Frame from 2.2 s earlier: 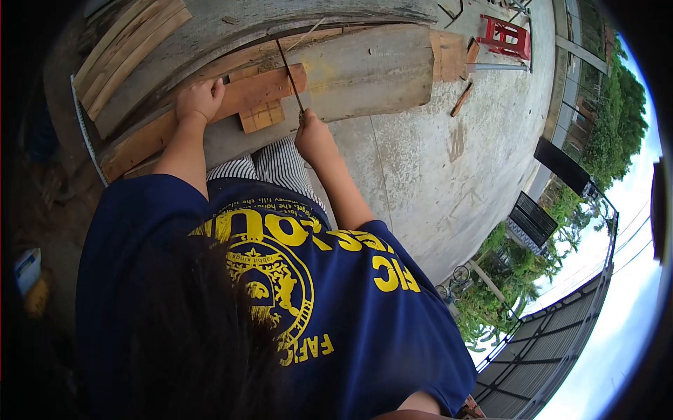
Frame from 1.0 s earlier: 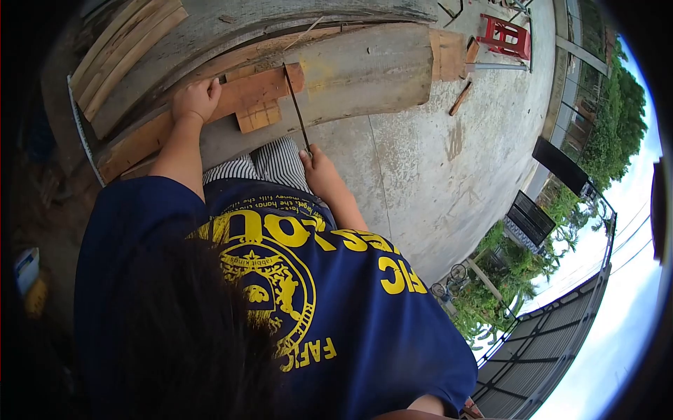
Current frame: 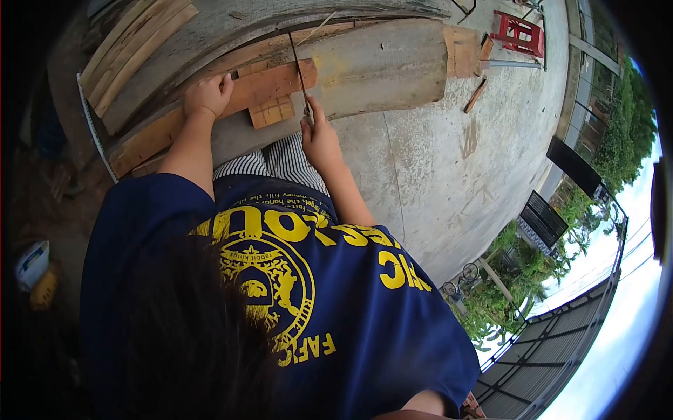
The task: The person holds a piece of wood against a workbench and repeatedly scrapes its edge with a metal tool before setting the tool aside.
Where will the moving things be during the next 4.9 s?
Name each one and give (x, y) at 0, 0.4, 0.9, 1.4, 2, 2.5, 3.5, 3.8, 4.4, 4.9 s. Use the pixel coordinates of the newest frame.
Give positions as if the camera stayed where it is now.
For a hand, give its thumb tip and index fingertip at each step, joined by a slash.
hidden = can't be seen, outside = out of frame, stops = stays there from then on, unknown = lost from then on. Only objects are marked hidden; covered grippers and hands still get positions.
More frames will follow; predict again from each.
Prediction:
thin metal hand saw: (301, 77) (305, 82) (304, 81) (304, 84) (298, 64) (301, 72) (307, 93) (300, 69) (321, 119) (349, 172)
left hand: (228, 77)/(220, 82) (228, 76)/(220, 83) (228, 76)/(220, 84) (228, 76)/(220, 82) (226, 77)/(220, 80) (228, 77)/(220, 82) (227, 76)/(222, 82) (228, 77)/(221, 85) (229, 75)/(221, 82) (237, 105)/(220, 90)
right hand: (305, 123)/(314, 99) (318, 129)/(318, 105) (312, 127)/(315, 106) (311, 128)/(315, 132) (307, 107)/(311, 112) (312, 117)/(317, 122) (317, 139)/(321, 142) (311, 110)/(315, 113) (332, 166)/(333, 164) (343, 199)/(342, 198)

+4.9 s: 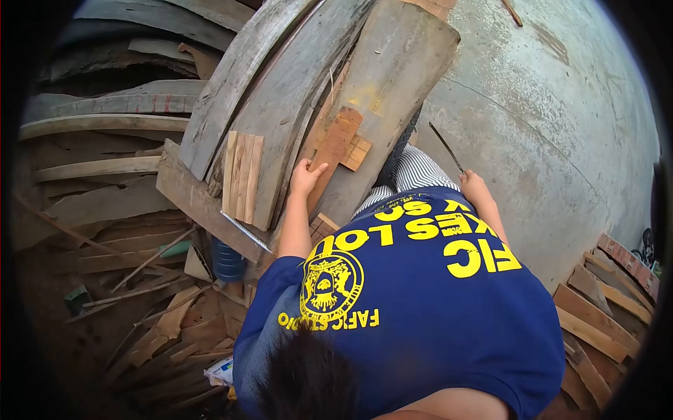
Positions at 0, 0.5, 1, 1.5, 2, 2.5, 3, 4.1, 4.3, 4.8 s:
thin metal hand saw: (448, 149) (440, 149) (442, 147) (443, 146) (413, 129) (343, 124) (336, 120) (340, 121) (348, 127) (355, 129)
long reddish-brown wooden plank: (313, 182) (316, 179) (316, 180) (309, 183) (306, 175) (307, 171) stops
left hand: (325, 164)/(311, 164) (328, 169)/(314, 168) (328, 172)/(315, 172) (302, 166)/(302, 168) (299, 149)/(297, 157) (301, 147)/(303, 156) stops
right hand: (461, 174)/(464, 176) (453, 174)/(457, 177) (454, 173)/(457, 174) (456, 172)/(460, 173) (436, 162)/(441, 163) (367, 145)/(375, 144) (363, 140)/(368, 138) (362, 137)/(367, 134) (369, 144)/(374, 142) (377, 146)/(382, 143)

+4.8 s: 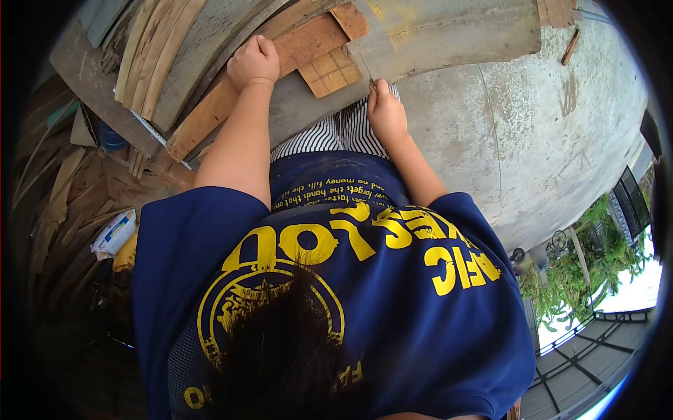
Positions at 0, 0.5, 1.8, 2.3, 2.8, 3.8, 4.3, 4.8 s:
thin metal hand saw: (353, 47) (354, 48) (359, 46) (361, 48) (366, 58) (361, 53) (361, 49) (359, 47)
long reddish-brown wooden plank: (258, 68) (256, 69) (248, 77) (247, 79) (247, 80) (252, 75) stops
right hand: (369, 89)/(376, 88) (367, 90)/(374, 88) (371, 100)/(375, 98) (373, 100)/(376, 99) (380, 112)/(384, 111) (371, 102)/(373, 99) (373, 101)/(377, 99) (372, 97)/(374, 93)

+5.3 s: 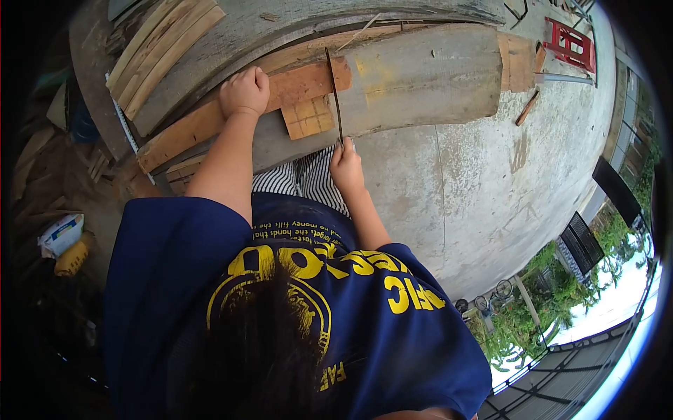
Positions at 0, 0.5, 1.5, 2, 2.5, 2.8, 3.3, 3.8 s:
thin metal hand saw: (336, 98) (335, 89) (337, 107) (341, 106) (340, 110) (330, 66) (336, 84) (337, 92)
right hand: (337, 146)/(340, 143) (336, 139)/(340, 138) (335, 152)/(338, 151) (340, 150)/(343, 149) (338, 153)/(340, 152) (334, 123)/(337, 124) (338, 135)/(341, 135) (337, 140)/(341, 140)

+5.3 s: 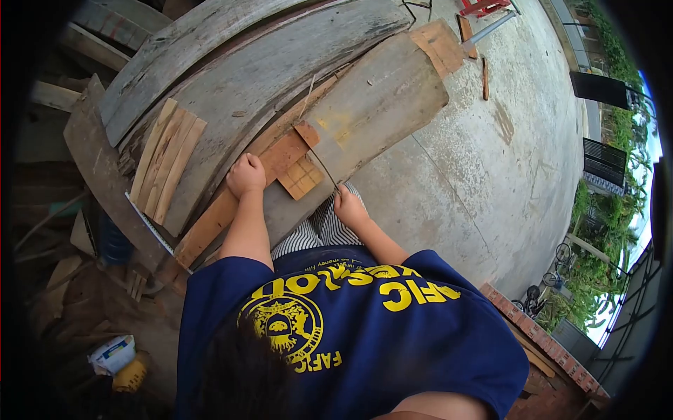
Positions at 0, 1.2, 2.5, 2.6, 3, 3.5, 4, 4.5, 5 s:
thin metal hand saw: (318, 160) (301, 139) (325, 163) (352, 176) (389, 180) (322, 160) (318, 157) (316, 154) (301, 138)
long reddish-brown wooden plank: (246, 183) (243, 188) (240, 191) (240, 190) (233, 258) (233, 258) (233, 258) (239, 193) (243, 188)
left hand: (249, 155)/(249, 163) (249, 155)/(249, 163) (248, 155)/(248, 162) (248, 155)/(248, 161) (394, 207)/(432, 199) unknown
right hand: (334, 193)/(336, 188) (326, 177)/(329, 173) (347, 198)/(348, 195) (368, 210)/(370, 210) (387, 201)/(390, 199) (342, 196)/(346, 193) (337, 194)/(343, 194) (339, 189)/(346, 191) (326, 178)/(331, 180)

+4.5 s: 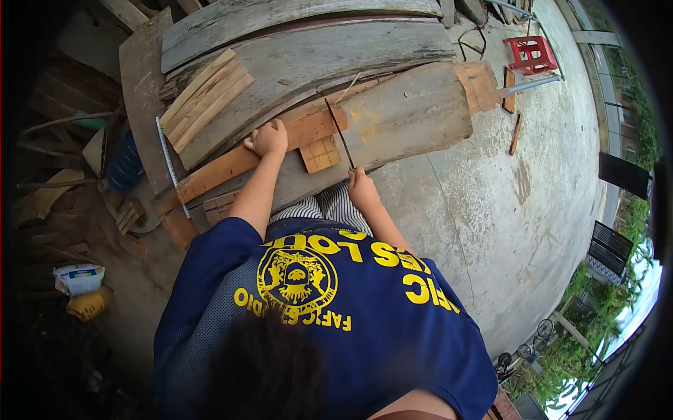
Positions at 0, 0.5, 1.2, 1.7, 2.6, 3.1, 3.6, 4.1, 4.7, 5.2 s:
thin metal hand saw: (341, 135) (332, 119) (338, 130) (344, 149) (332, 116) (331, 119) (328, 108) stops
right hand: (351, 173)/(357, 178) (343, 160)/(347, 164) (349, 168)/(353, 173) (353, 186)/(356, 187) (342, 153)/(344, 157) (340, 158)/(343, 162) (339, 147)/(342, 152) (338, 144)/(341, 147) (339, 152)/(343, 157) (339, 150)/(343, 153)

